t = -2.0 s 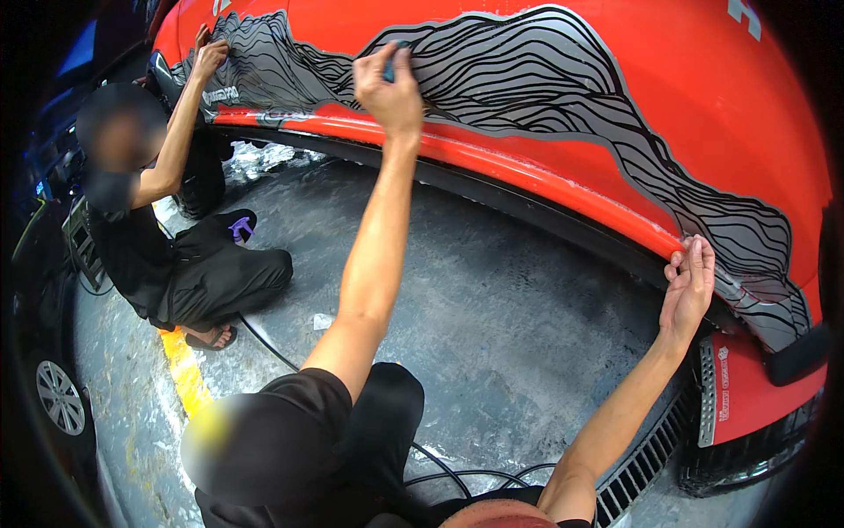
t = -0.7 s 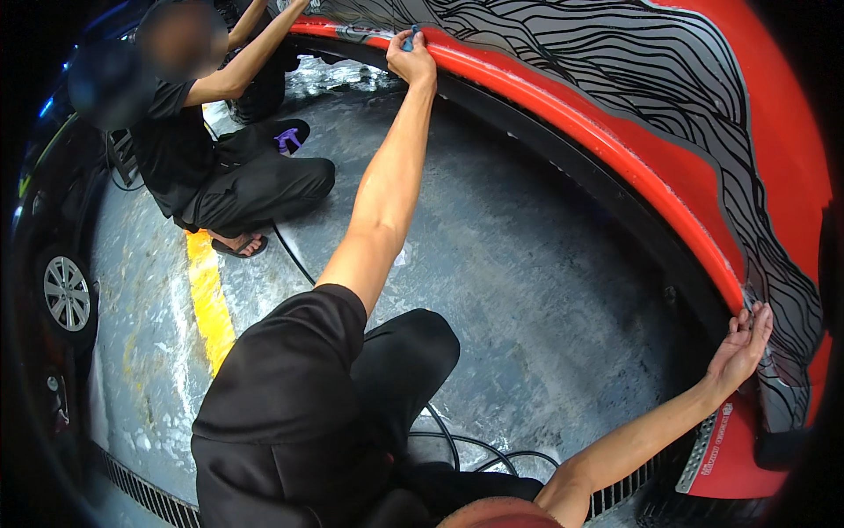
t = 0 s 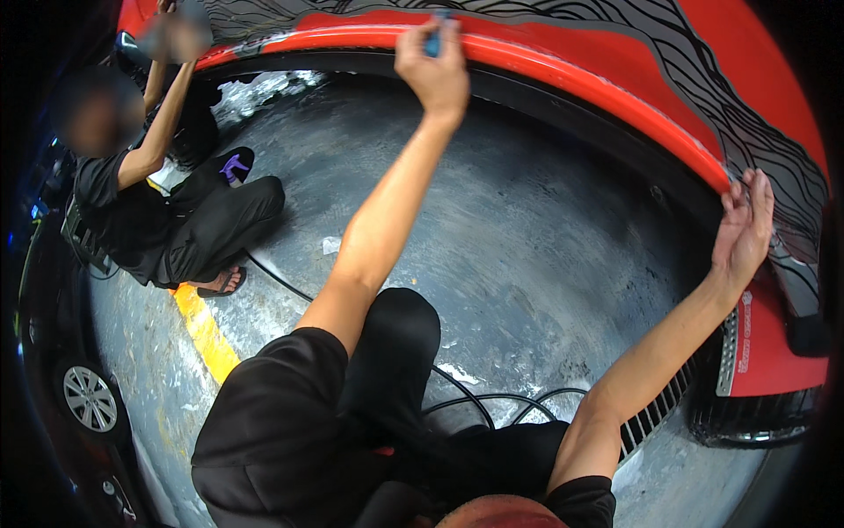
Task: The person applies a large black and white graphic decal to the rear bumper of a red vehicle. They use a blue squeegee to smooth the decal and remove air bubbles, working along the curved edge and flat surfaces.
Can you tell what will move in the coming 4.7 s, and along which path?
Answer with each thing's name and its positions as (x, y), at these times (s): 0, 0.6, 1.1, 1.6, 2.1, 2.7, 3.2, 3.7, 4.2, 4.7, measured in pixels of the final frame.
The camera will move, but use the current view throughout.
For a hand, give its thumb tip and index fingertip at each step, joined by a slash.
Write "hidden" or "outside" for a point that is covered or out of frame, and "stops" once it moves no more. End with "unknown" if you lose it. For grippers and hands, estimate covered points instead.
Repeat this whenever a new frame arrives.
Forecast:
blue clay-like smoothing pad: (434, 37) (686, 119) (695, 137) (733, 208) (789, 303) (799, 315) (789, 305) (794, 297) (803, 296) hidden
left hand: (451, 22)/(438, 26) (708, 133)/(699, 120) (701, 147)/(701, 123) (715, 220)/(730, 195) (629, 76)/(630, 68) (532, 44)/(530, 35) (527, 44)/(527, 36) (531, 47)/(531, 38) (537, 50)/(537, 39) (542, 54)/(543, 46)
right hand: (759, 182)/(754, 169) (731, 159)/(724, 154) (713, 140)/(716, 130) (755, 192)/(748, 179) (794, 296)/(788, 299) (799, 302)/(799, 305) (796, 299)/(798, 302) (793, 283)/(796, 287) (803, 283)/(806, 286) (819, 282)/(821, 287)

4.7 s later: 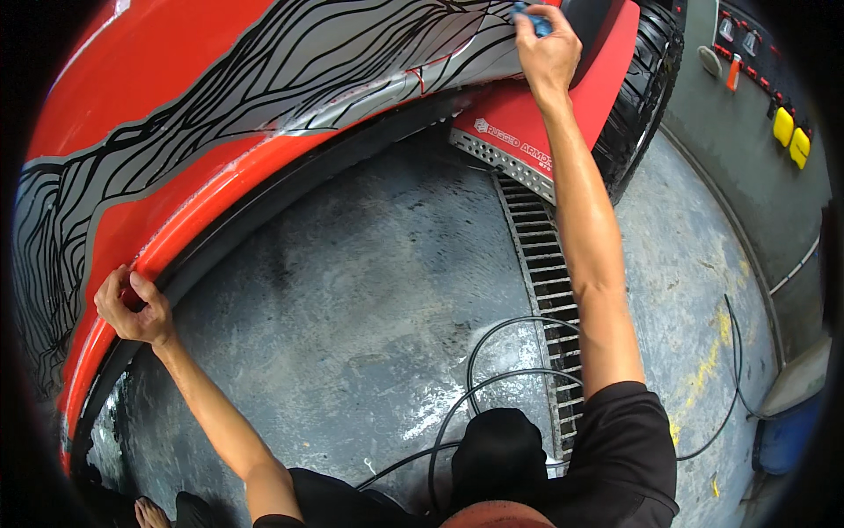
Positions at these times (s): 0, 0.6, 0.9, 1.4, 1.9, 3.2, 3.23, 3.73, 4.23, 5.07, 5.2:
blue clay-like smoothing pad: (534, 21) outside outside (553, 3) (414, 106) (383, 104) (398, 93) (356, 117) (299, 155) (262, 161) (279, 142)
left hand: (128, 269)/(120, 265) (129, 267)/(123, 264) (131, 267)/(125, 264) (134, 261)/(128, 260) (133, 257)/(128, 255) (134, 251)/(131, 251) (133, 251)/(131, 251) (136, 246)/(134, 247) (136, 249)/(135, 249) (165, 236)/(160, 227) (164, 240)/(160, 228)
right hand: (517, 20)/(525, 19) outside outside outside (407, 93)/(411, 82) (383, 92)/(382, 86) (395, 82)/(394, 76) (350, 109)/(348, 100) (293, 146)/(294, 137) (250, 157)/(259, 145) (270, 146)/(275, 137)

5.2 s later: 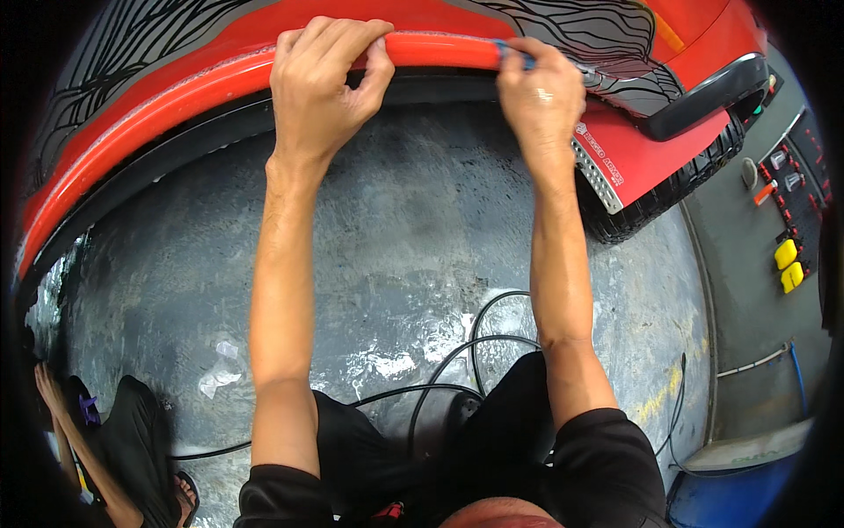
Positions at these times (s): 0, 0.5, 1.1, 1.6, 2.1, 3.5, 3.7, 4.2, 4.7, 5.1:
blue clay-like smoothing pad: (516, 55) (497, 52) (486, 68) (499, 70) (485, 63) (507, 91) (511, 107) (527, 84) (477, 77) (389, 125)
left hand: (375, 45)/(389, 31) (367, 31)/(380, 16) (339, 33)/(349, 20) (347, 29)/(361, 13) (339, 29)/(351, 15) (504, 93)/(518, 53) (497, 108)/(513, 81) (512, 83)/(505, 48) (444, 47)/(456, 35) (347, 82)/(354, 52)
right hand: (511, 52)/(509, 48) (490, 52)/(489, 46) (466, 54)/(469, 44) (484, 57)/(483, 48) (476, 56)/(473, 50) (504, 71)/(477, 66) (507, 69)/(477, 68) (515, 86)/(497, 54) (482, 51)/(459, 33) (388, 64)/(350, 68)

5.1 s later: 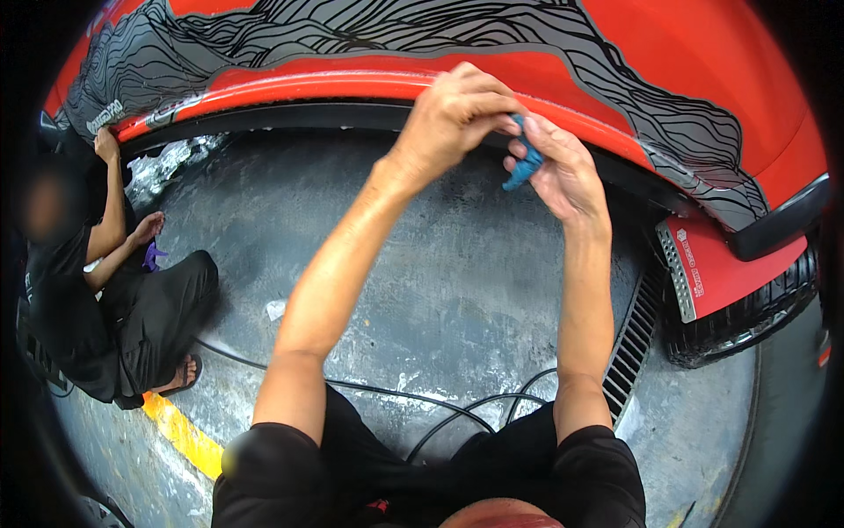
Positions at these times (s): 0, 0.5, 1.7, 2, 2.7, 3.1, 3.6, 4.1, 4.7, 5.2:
blue clay-like smoothing pad: (525, 158) (572, 123) (561, 120) (348, 80) (296, 83) (448, 90) (368, 81) hidden hidden hidden
left hand: (507, 121)/(516, 103) (395, 34)/(398, 25) (345, 79)/(338, 69) (331, 84)/(327, 70) (295, 86)/(293, 74) (254, 91)/(251, 84) (212, 99)/(204, 93) (202, 114)/(200, 92) (197, 117)/(197, 97) (200, 117)/(198, 99)
right hand: (534, 118)/(511, 113) (563, 113)/(571, 103) (560, 116)/(551, 108) (366, 86)/(357, 81) (315, 87)/(314, 83) (453, 89)/(447, 81) (371, 83)/(370, 80) (214, 98)/(222, 98) (233, 96)/(239, 94) (237, 100)/(241, 99)

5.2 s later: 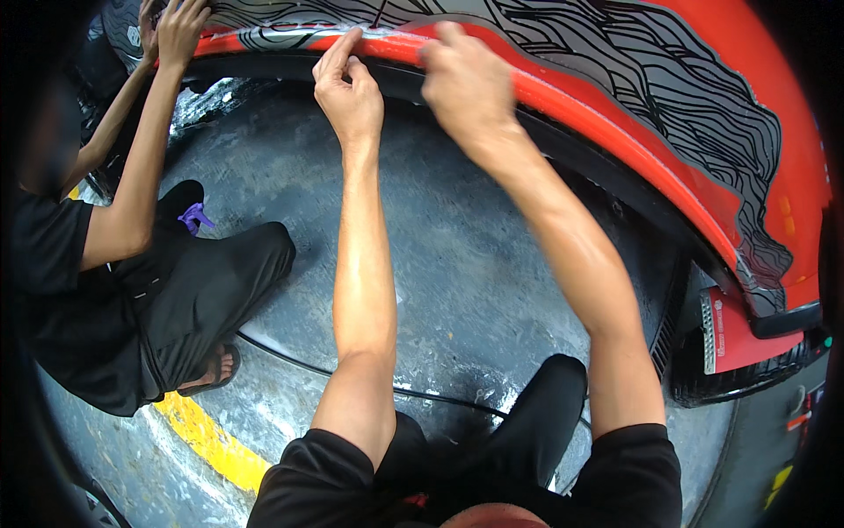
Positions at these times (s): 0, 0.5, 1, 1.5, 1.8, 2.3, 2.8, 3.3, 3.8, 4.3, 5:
blue clay-like smoothing pad: hidden hidden (524, 86) (633, 152) (724, 244) (728, 252) (732, 258) (741, 282) (722, 268) (725, 260) (740, 270)
left hand: (352, 57)/(358, 31) (358, 57)/(370, 28) (400, 50)/(410, 33) (445, 60)/(441, 43) (477, 72)/(472, 52) (526, 98)/(530, 76) (612, 140)/(616, 127) (605, 117)/(597, 106) (590, 106)/(580, 96) stops
right hand: (438, 63)/(440, 64) (415, 58)/(419, 58) (524, 91)/(517, 88) (640, 162)/(635, 156) (724, 245)/(725, 239) (728, 251)/(726, 246) (738, 266)/(737, 259) (740, 274)/(741, 273) (726, 269)/(726, 267) (729, 267)/(729, 264) (739, 271)/(740, 263)

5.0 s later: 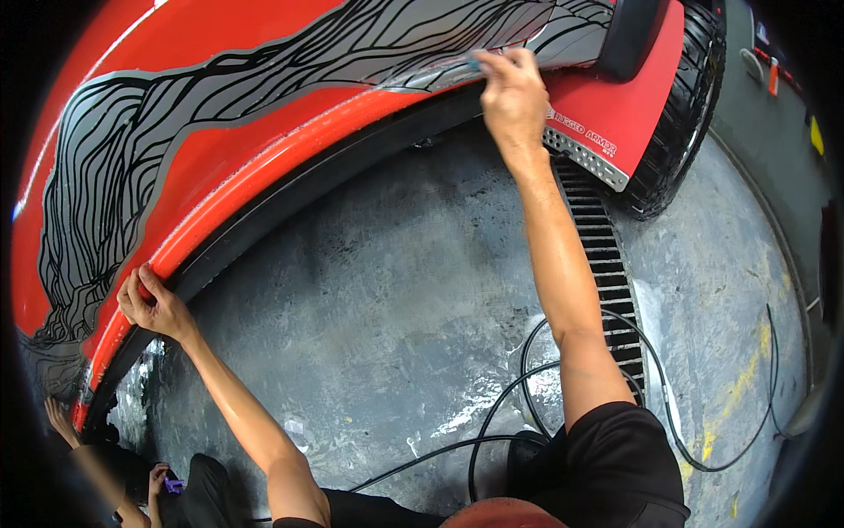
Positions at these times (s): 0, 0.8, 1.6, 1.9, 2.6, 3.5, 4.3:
blue clay-like smoothing pad: (476, 65) (491, 60) (481, 45) (514, 63) (542, 85) (547, 102) (529, 105)
left hand: (142, 265)/(137, 266) (262, 206)/(233, 176) (293, 59)/(216, 17) (465, 25)/outside unknown
right hand: (475, 68)/(464, 61) (470, 49)/(471, 40) (465, 31)/(470, 29) (508, 37)/(510, 36) (542, 48)/(543, 47) (555, 41)/(557, 39) (538, 43)/(538, 40)

